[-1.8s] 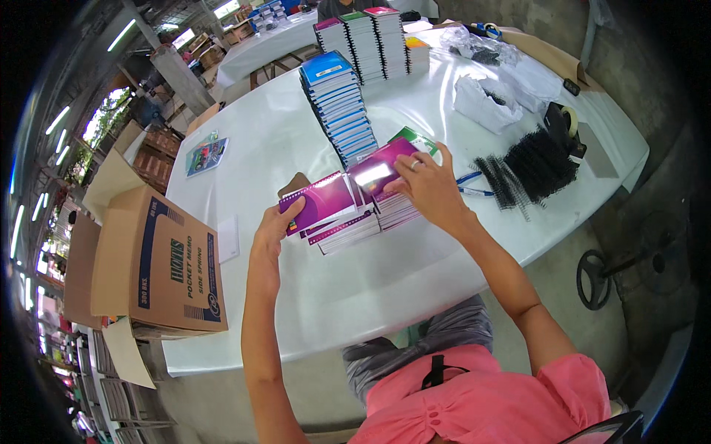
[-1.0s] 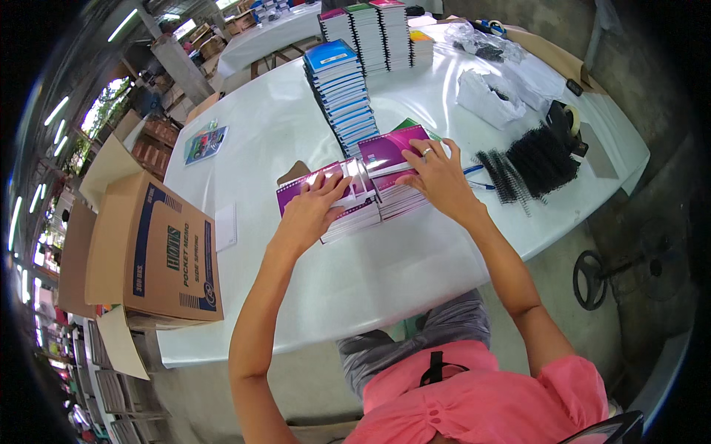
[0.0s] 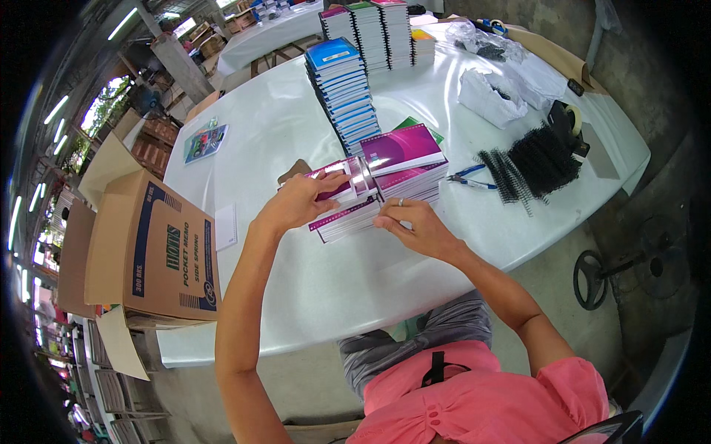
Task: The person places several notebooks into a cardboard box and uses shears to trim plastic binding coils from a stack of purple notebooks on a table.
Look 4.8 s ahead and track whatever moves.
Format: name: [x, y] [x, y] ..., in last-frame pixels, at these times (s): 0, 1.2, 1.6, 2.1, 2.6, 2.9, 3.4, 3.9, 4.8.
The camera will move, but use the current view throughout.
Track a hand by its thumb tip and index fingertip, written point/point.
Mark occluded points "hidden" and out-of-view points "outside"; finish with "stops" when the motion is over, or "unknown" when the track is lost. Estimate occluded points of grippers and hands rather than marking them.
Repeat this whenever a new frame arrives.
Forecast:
purple pocket notebook: [323, 183] [369, 276] [388, 263] [393, 278] [396, 275] [394, 275] [394, 275] [376, 285] [380, 299]
black spiral coil: hidden hidden hidden [501, 181] [444, 241] [432, 249] [430, 261] [427, 264] [436, 288]
brown square pad: [295, 171] [295, 171] [295, 171] [295, 171] [295, 171] [295, 171] [295, 171] [295, 171] [275, 131]
left hand: [335, 207]/[349, 176] [352, 286]/[319, 254] [386, 270]/[377, 235] [387, 279]/[390, 251] [396, 274]/[390, 244] [396, 273]/[389, 245] [396, 274]/[388, 244] [411, 287]/[407, 253] [412, 308]/[409, 269]
right hand: [377, 223]/[381, 222] [391, 275]/[387, 265] [399, 268]/[395, 256] [483, 159]/[484, 156] [430, 247]/[420, 236] [418, 264]/[408, 254] [420, 272]/[416, 264] [419, 256]/[416, 248] [296, 152]/[276, 135]

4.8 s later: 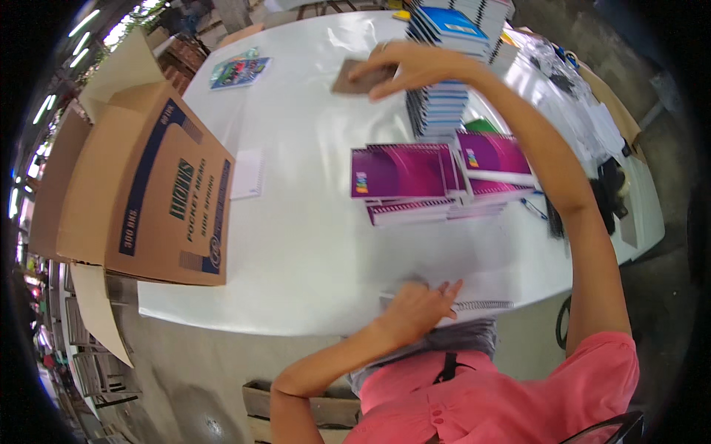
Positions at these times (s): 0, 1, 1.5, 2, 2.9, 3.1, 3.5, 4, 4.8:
purple pocket notebook: [420, 301] [427, 291] [425, 287] [420, 286] [400, 268] [407, 271] [414, 264] [411, 260] [247, 259]
black spiral coil: [480, 305] [479, 294] [466, 294] [440, 286] [411, 270] [426, 279] [428, 268] [421, 265] [264, 257]
brown square pad: [362, 78] [458, 282] [445, 271] [434, 264] [475, 249] stops
blue-handled cutting pliers: [534, 208] [534, 208] [534, 208] [534, 208] [534, 208] [530, 197] [484, 298] [451, 311] [525, 236]
left hand: [451, 318]/[458, 277] [430, 298]/[430, 248] [419, 291]/[401, 226] [417, 289]/[381, 229] [396, 290]/[385, 253] [411, 302]/[408, 266] [420, 289]/[409, 255] [413, 287]/[402, 253] [269, 279]/[255, 247]
right hand: [383, 112]/[359, 83] [494, 288]/[465, 273] [475, 284]/[448, 265] [461, 277]/[440, 261] [505, 245]/[505, 222] [525, 202]/[529, 185] [479, 295]/[483, 269] [444, 322]/[443, 298] [523, 242]/[526, 226]

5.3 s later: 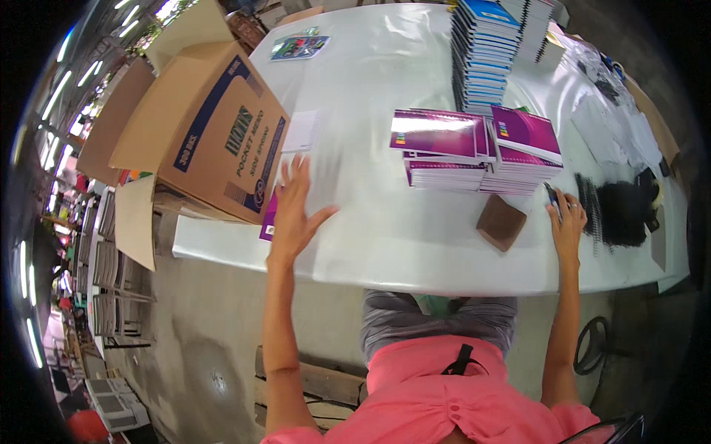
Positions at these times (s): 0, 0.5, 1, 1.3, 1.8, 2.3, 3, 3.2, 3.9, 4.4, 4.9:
purple pocket notebook: [433, 133] [426, 142] [437, 242] [459, 245] [460, 257] [465, 254] [463, 248] [465, 249] [448, 258] [450, 245] [441, 245]
black spiral coil: hidden hidden hidden hidden [580, 204] [568, 213] [495, 248] [496, 246] [497, 265] [493, 258] [484, 244]
brown square pad: [501, 223] [501, 223] [501, 223] [501, 223] [501, 223] [501, 223] [501, 223] [501, 223] [487, 249] [481, 234] [481, 229]
left hand: [336, 211]/[309, 162] [415, 168]/[430, 132] [434, 254]/[376, 192] [462, 257]/[451, 199] [454, 262]/[465, 236] [461, 255]/[470, 225] [463, 251]/[473, 219] [469, 254]/[479, 219] [454, 269]/[464, 210] [455, 258]/[457, 201] [444, 258]/[448, 200]
right hand: [551, 205]/[558, 191] [507, 226]/[499, 222] [456, 247]/[457, 237] [453, 254]/[454, 239] [575, 181]/[579, 181] [555, 206]/[555, 196] [485, 256]/[483, 244] [484, 254]/[489, 243] [502, 259]/[478, 245] [497, 238]/[476, 229] [492, 232]/[469, 226]

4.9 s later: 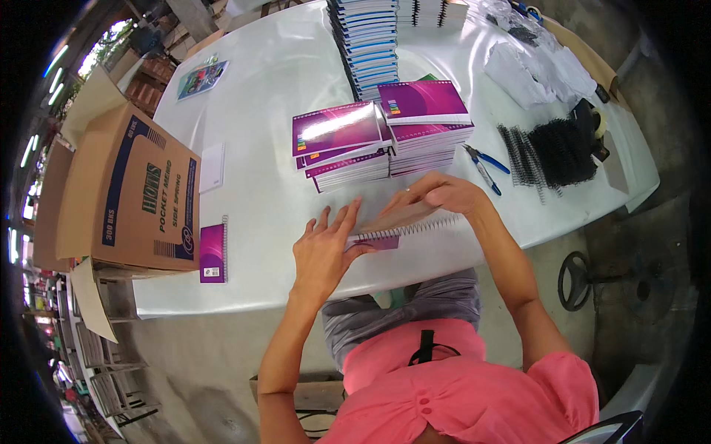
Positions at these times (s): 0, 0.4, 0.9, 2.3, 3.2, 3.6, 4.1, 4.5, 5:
purple pocket notebook: [366, 242] [358, 245] [359, 247] [341, 225] [330, 227] [263, 251] [208, 232] [219, 248] [223, 252]
black spiral coil: [409, 230] [389, 240] [375, 241] [348, 227] [345, 227] [276, 239] [193, 236] [206, 252] [210, 254]
brown square pad: [398, 216] [380, 218] [369, 226] [410, 205] stops
blue-handled cutting pliers: [482, 164] [482, 164] [482, 164] [372, 265] [364, 270] [457, 202] [465, 204] stops
left hand: [374, 253]/[359, 195] [361, 250]/[313, 191] [361, 252]/[310, 200] [348, 248]/[326, 219] [339, 253]/[322, 221] [267, 273]/[256, 231] [179, 259]/[163, 238] [239, 274]/[225, 250] [243, 279]/[231, 257]
right hand: [411, 216]/[388, 215] [393, 215]/[380, 215] [380, 215]/[366, 218] [385, 280]/[374, 255] [378, 281]/[370, 269] [441, 219]/[441, 186] [225, 258]/[211, 246] [290, 286]/[278, 269] [261, 276]/[241, 258]

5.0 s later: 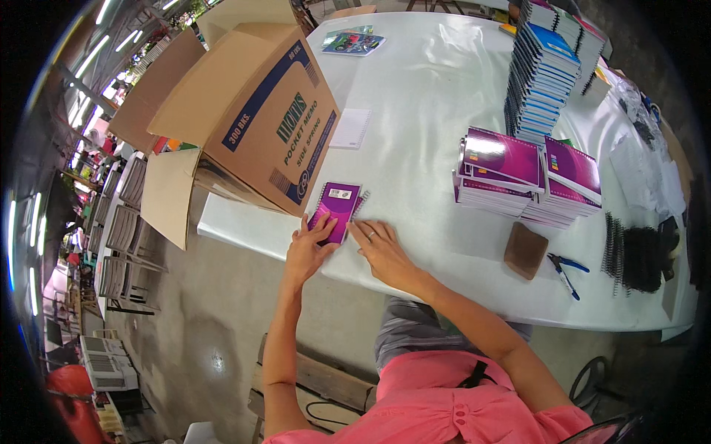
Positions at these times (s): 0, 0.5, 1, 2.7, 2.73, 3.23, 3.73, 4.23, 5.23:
purple pocket notebook: [502, 155] [502, 155] [502, 155] [503, 162] [503, 162] [484, 245] [495, 273] [497, 273] [496, 266]
black spiral coil: hidden hidden hidden hidden hidden hidden hidden [610, 249] [531, 269]
left hand: [339, 246]/[336, 220] [320, 238]/[322, 219] [335, 243]/[330, 219] [388, 226]/[373, 189] [398, 223]/[382, 190] [456, 237]/[466, 217] [486, 272]/[503, 236] [487, 277]/[504, 249] [496, 274]/[509, 241]
right hand: [361, 252]/[352, 226] [354, 223]/[351, 198] [371, 243]/[364, 216] [500, 190]/[498, 168] [501, 192]/[498, 170] [507, 263]/[522, 242] [493, 278]/[495, 263] [608, 226]/[611, 226] [519, 276]/[522, 262]

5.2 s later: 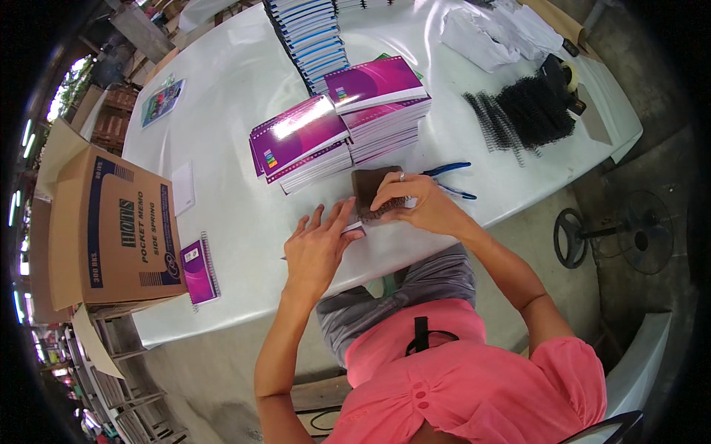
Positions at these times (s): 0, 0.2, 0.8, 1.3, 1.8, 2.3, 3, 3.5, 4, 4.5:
purple pocket notebook: [350, 230] [351, 227] [347, 248] [341, 239] [336, 238] [329, 238] [333, 240] [299, 216] [311, 218] [311, 216]
black spiral coil: [391, 208] [387, 217] [403, 241] [396, 225] [385, 231] [361, 227] [340, 234] [301, 211] [319, 218] [317, 215]
brown square pad: [377, 192] [377, 192] [377, 193] [365, 214] [355, 217] [344, 209] [333, 222] [372, 187] stops
blue-handled cutting pliers: [446, 179] [446, 179] [446, 179] [446, 179] [446, 179] [446, 179] [446, 179] [446, 179] [389, 232] [318, 265]
left hand: [360, 235]/[351, 197] [360, 235]/[350, 197] [366, 260]/[364, 215] [352, 249]/[331, 197] [348, 247]/[326, 194] [333, 248]/[283, 188] [331, 246]/[272, 199] [302, 242]/[292, 209] [320, 244]/[299, 215] [314, 242]/[297, 214]
right hand: [384, 222]/[375, 208] [386, 226]/[379, 218] [396, 217]/[387, 191] [391, 221]/[365, 215] [382, 219]/[358, 218] [363, 210]/[346, 213] [341, 215]/[330, 215] [403, 210]/[392, 172] [400, 244]/[398, 213] [341, 274]/[333, 244]

